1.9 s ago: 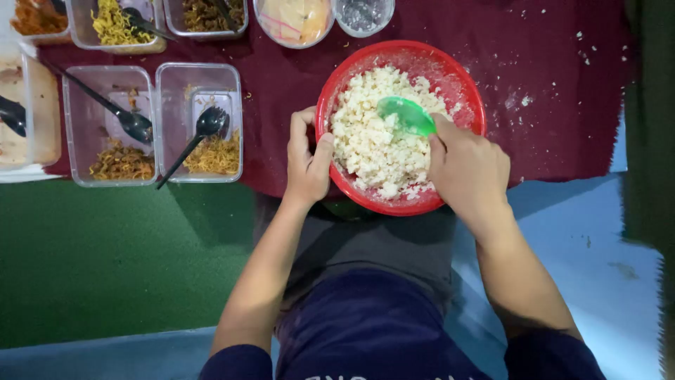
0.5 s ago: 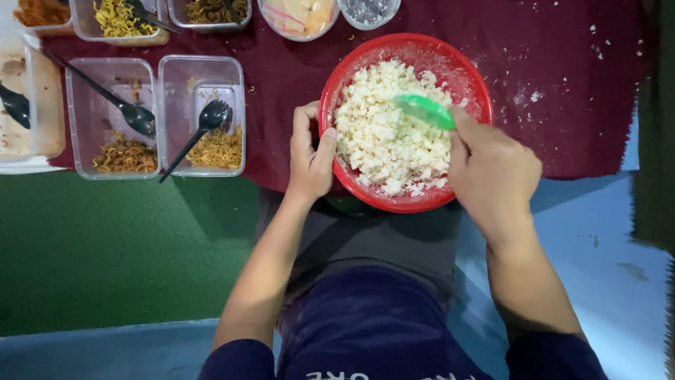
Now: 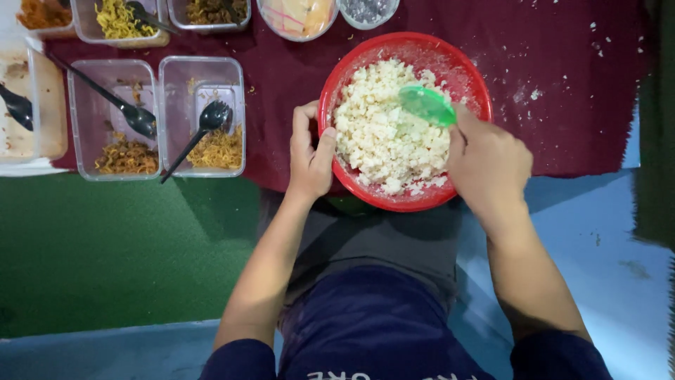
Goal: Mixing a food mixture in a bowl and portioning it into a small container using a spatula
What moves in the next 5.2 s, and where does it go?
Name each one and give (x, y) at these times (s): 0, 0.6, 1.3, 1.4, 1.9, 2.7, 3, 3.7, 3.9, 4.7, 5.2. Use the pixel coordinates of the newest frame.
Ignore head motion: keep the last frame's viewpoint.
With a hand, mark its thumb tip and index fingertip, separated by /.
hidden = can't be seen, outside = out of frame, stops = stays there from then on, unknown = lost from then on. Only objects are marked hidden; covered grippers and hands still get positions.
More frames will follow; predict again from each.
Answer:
green plastic spatula: (441, 111) (453, 109) (424, 124) (441, 106) (409, 126) (399, 149) (427, 134) (414, 133) (439, 116) (422, 100) (410, 118)
right hand: (453, 133)/(454, 109) (473, 130)/(472, 102) (443, 142)/(435, 125) (458, 130)/(454, 107) (431, 144)/(419, 130) (418, 164)/(408, 149) (448, 155)/(438, 137) (433, 151)/(425, 129) (454, 137)/(450, 112) (440, 124)/(433, 98) (430, 141)/(421, 118)

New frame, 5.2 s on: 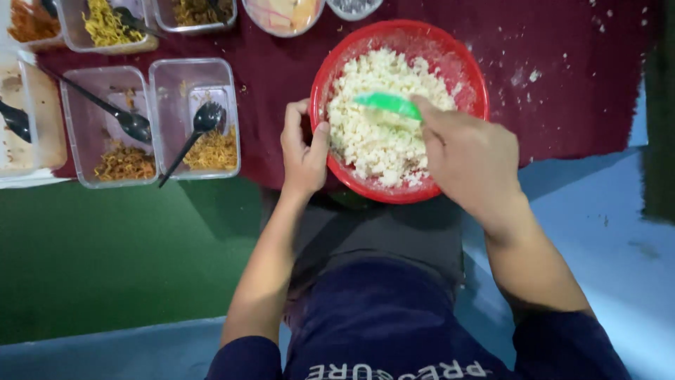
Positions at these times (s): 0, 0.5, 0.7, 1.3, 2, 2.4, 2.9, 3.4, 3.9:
green plastic spatula: (404, 108) (401, 80) (399, 81) (427, 103) (452, 90) (442, 92) (416, 111) (451, 86) (424, 83)
right hand: (426, 130)/(416, 107) (431, 106)/(425, 73) (422, 110)/(412, 77) (441, 127)/(436, 98) (467, 114)/(466, 93) (457, 117)/(458, 94) (433, 132)/(428, 116) (467, 114)/(467, 85) (437, 105)/(446, 90)

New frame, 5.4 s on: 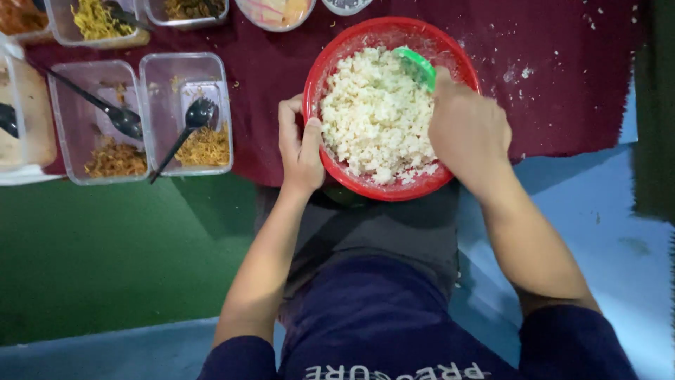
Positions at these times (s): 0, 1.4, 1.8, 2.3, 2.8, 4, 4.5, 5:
red plastic mixing bowl: (392, 109) (397, 104) (394, 108) (387, 105) (394, 109) (369, 102) (374, 103) (376, 101)
green plastic spatula: (424, 72) (426, 72) (431, 77) (433, 88) (395, 126) (401, 55) (424, 65) (412, 88)
left hand: (311, 118)/(313, 114) (316, 119)/(315, 119) (314, 119)/(315, 120) (310, 120)/(311, 114) (313, 123)/(316, 125) (288, 108)/(293, 128) (292, 83)/(294, 105) (309, 119)/(302, 127)
right hand: (451, 108)/(441, 69) (452, 102)/(448, 83) (445, 106)/(441, 78) (458, 110)/(450, 79) (413, 144)/(404, 124) (425, 84)/(423, 57) (446, 93)/(437, 69) (442, 115)/(429, 92)

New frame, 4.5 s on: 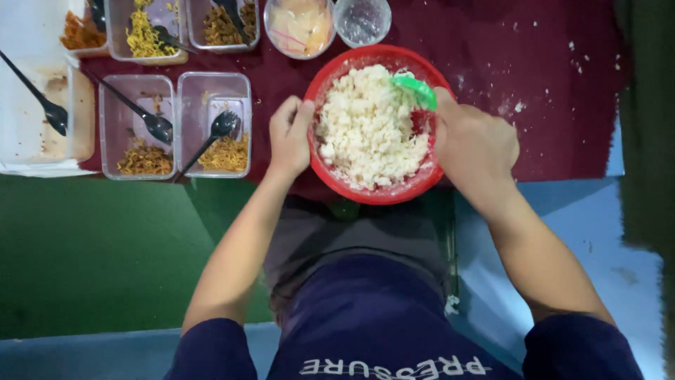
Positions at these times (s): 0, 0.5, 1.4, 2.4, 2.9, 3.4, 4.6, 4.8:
green plastic spatula: (424, 94) (412, 112) (402, 115) (421, 108) (417, 119) (386, 160) (407, 130) (413, 117)
left hand: (308, 102)/(308, 122) (322, 135)/(314, 141) (309, 121)/(306, 135) (316, 124)/(319, 136) stops
right hand: (442, 119)/(435, 98) (438, 136)/(427, 116) (427, 138)/(416, 112) (435, 126)/(436, 125) (443, 143)/(431, 116) (411, 185)/(399, 158) (430, 163)/(418, 125) (435, 146)/(424, 120)

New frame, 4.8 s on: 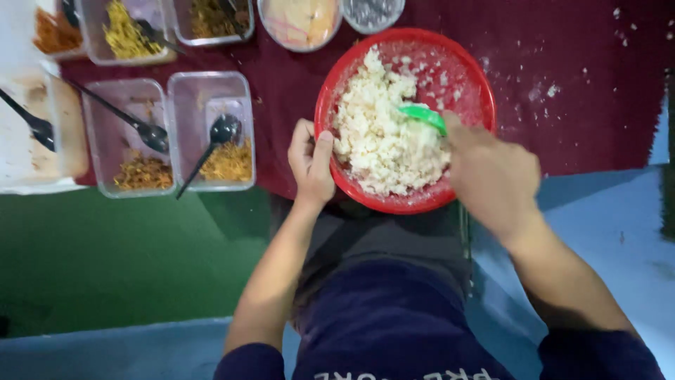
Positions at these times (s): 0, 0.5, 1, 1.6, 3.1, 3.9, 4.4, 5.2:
red plastic mixing bowl: (405, 120) (406, 124) (411, 125) (409, 123) (410, 123) (416, 122) (412, 139) (402, 135)
green plastic spatula: (433, 119) (427, 118) (438, 126) (416, 130) (439, 95) (448, 110) (464, 90) (432, 93)
left hand: (324, 132)/(326, 143) (324, 133)/(327, 143) (327, 135)/(327, 148) (327, 133)/(327, 147) (329, 137)/(326, 153) (331, 132)/(333, 146) (334, 106)/(324, 129) (321, 120)/(313, 143)
right hand: (459, 152)/(446, 122) (454, 142)/(442, 120) (466, 147)/(452, 117) (450, 150)/(428, 123) (474, 119)/(464, 127) (486, 133)/(461, 103) (484, 109)/(480, 81) (449, 103)/(450, 107)

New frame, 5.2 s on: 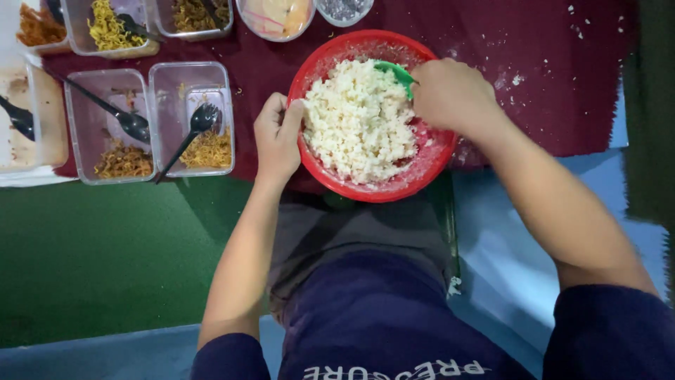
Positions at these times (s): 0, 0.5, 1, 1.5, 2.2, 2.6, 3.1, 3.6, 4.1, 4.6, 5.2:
red plastic mixing bowl: (374, 115) (374, 115) (378, 98) (375, 97) (375, 95) (375, 97) (380, 103) (383, 99) (372, 101) (369, 99) (366, 101)
green plastic spatula: (403, 78) (418, 79) (404, 97) (410, 119) (416, 75) (380, 84) (415, 135) (425, 59) (389, 53) (407, 66) (401, 100)
left hand: (297, 101)/(289, 123) (299, 97)/(298, 118) (297, 92)/(301, 110) (294, 95)/(300, 114) (294, 93)/(293, 116) (294, 92)/(295, 116) (296, 88)/(294, 109) (312, 129)/(309, 133) (292, 89)/(290, 107) (290, 93)/(289, 111) (292, 101)/(288, 110)
right hand: (418, 86)/(421, 92) (431, 85)/(451, 105) (431, 127)/(416, 89) (438, 141)/(423, 109) (446, 102)/(426, 68) (409, 97)/(388, 74) (440, 146)/(425, 126) (448, 81)/(433, 51) (416, 71)/(400, 66) (423, 81)/(419, 58) (422, 115)/(411, 92)

